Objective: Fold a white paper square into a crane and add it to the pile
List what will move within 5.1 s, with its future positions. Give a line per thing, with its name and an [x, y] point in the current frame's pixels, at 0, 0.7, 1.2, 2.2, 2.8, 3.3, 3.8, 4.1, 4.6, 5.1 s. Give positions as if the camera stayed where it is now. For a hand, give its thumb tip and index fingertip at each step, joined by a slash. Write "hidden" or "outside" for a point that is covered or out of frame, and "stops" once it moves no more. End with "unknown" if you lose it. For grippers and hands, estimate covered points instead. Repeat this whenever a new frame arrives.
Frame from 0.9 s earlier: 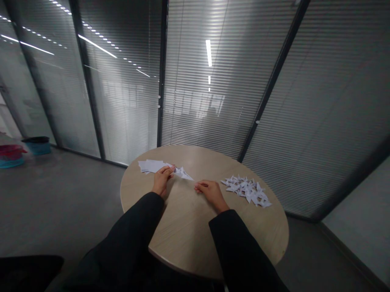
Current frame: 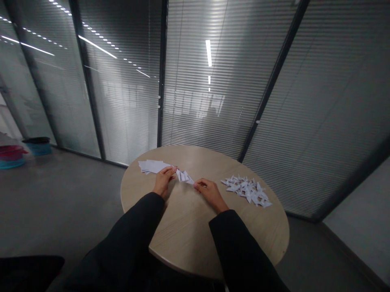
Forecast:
partly folded white paper crane: [184, 177] [188, 175] [191, 182] [194, 176] [193, 176] [192, 178] [191, 177] [191, 179] [191, 179] [189, 182]
left hand: [177, 169]/[176, 169] [186, 175]/[186, 176] [188, 177]/[190, 177] [186, 176]/[184, 164] [187, 178]/[186, 172] [185, 177]/[185, 173] [183, 176]/[183, 173] stops
right hand: [195, 184]/[194, 187] [194, 183]/[193, 184] [198, 183]/[197, 173] [201, 178]/[201, 176] [199, 180]/[200, 175] [200, 180]/[201, 177] [202, 179]/[202, 178] [200, 180]/[199, 178] [197, 186]/[197, 176] [196, 187]/[195, 180]

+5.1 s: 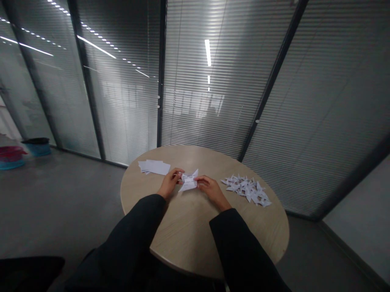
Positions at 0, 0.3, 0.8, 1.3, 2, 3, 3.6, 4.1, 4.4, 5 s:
partly folded white paper crane: [189, 182] [190, 179] [194, 175] [192, 179] [192, 180] [190, 185] stops
left hand: [183, 174]/[184, 173] [183, 174]/[183, 166] [190, 181]/[190, 174] [190, 181]/[191, 181] [191, 183]/[190, 181] [191, 180]/[191, 182] [193, 187]/[194, 182] stops
right hand: [196, 186]/[195, 180] [197, 182]/[197, 179] [199, 179]/[200, 176] [195, 182]/[198, 180] [193, 185]/[195, 182] [193, 184]/[193, 187] [194, 183]/[195, 189] [196, 182]/[196, 176] [195, 183]/[194, 181] [194, 185]/[193, 183]

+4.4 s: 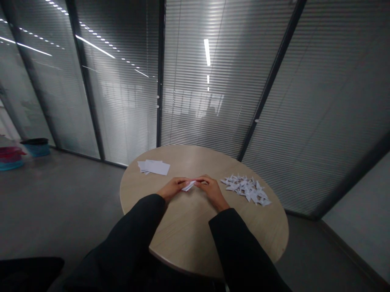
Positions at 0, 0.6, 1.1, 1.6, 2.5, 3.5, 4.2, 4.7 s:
right hand: [195, 183]/[193, 181] [194, 184]/[193, 183] [193, 183]/[193, 184] [194, 183]/[195, 185] [189, 188]/[191, 193] [192, 184]/[192, 185] stops

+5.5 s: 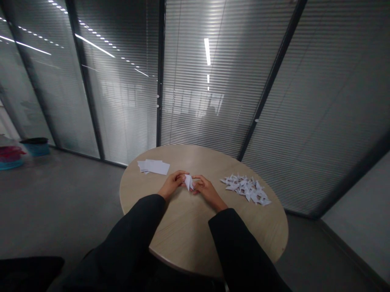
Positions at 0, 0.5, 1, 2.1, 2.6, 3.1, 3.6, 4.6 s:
left hand: [187, 178]/[188, 175] [190, 181]/[190, 174] [190, 179]/[190, 173] [191, 185]/[192, 179] [191, 182]/[193, 180] [191, 182]/[192, 182] stops
right hand: [192, 184]/[191, 179] [191, 185]/[193, 184] [192, 184]/[193, 186] [193, 184]/[192, 179] [193, 184]/[192, 180] [193, 185]/[193, 181] [192, 185]/[193, 186] [191, 185]/[194, 190]

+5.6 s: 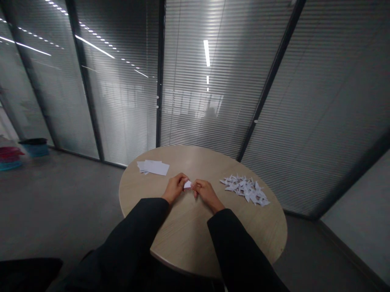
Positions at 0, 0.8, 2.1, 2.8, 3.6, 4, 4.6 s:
left hand: [188, 179]/[188, 183] [188, 179]/[188, 183] [189, 180]/[186, 175] [193, 186]/[189, 178] [192, 189]/[191, 180] [195, 191]/[192, 191] [197, 190]/[190, 193]
right hand: [192, 185]/[194, 192] [192, 185]/[193, 192] [190, 185]/[191, 189] [191, 184]/[192, 187] [192, 184]/[191, 185] [195, 180]/[195, 183] [197, 179]/[195, 182]

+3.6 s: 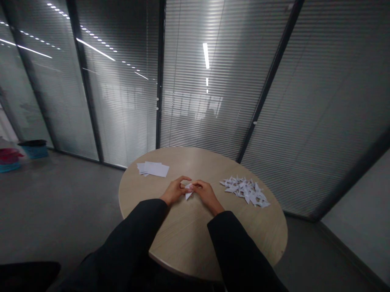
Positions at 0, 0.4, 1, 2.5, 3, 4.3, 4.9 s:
left hand: [192, 190]/[191, 181] [195, 192]/[191, 192] [197, 192]/[190, 194] [190, 184]/[189, 187] [192, 184]/[190, 188] [193, 190]/[191, 187] [194, 191]/[190, 194]
right hand: [192, 185]/[190, 187] [195, 182]/[194, 185] [197, 180]/[195, 184] [185, 195]/[190, 191] [187, 193]/[190, 191] [197, 181]/[191, 180] [197, 182]/[192, 180]

